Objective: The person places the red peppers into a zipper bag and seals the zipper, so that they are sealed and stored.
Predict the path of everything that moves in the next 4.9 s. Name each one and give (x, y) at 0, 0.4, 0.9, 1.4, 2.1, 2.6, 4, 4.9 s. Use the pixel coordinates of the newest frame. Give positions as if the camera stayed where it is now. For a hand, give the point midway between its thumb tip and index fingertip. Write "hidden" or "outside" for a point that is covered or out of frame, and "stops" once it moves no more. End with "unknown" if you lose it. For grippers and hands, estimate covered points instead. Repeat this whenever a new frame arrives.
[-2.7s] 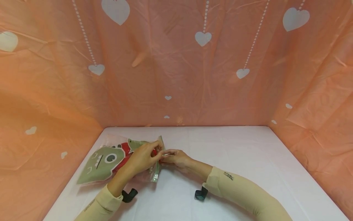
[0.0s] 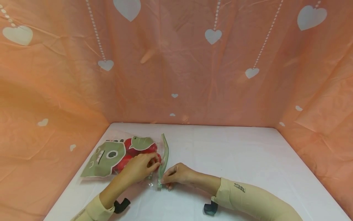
clear zipper bag with green dinosaur print, containing red peppers: (125, 157) (125, 157) (126, 157) (126, 157) (126, 157) (127, 156) (142, 153) (151, 150)
small white zipper slider: (161, 182) (160, 178) (158, 175) (157, 173) (158, 174) (161, 169) (178, 150) (187, 142)
left hand: (157, 165) (153, 171) (154, 178) (153, 179) stops
right hand: (159, 182) (158, 179) (158, 176) (157, 175) (157, 176) (159, 172) (176, 150) (185, 142)

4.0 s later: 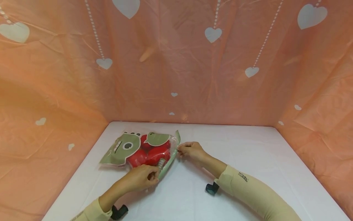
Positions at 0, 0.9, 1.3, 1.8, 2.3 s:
clear zipper bag with green dinosaur print, containing red peppers: (141, 152) (150, 149) (152, 148) (155, 148) (155, 149)
small white zipper slider: (178, 149) (186, 141) (191, 136) (195, 143) (195, 141)
left hand: (154, 182) (152, 180) (151, 180) (149, 184) (141, 164)
right hand: (176, 149) (184, 141) (189, 138) (194, 144) (209, 142)

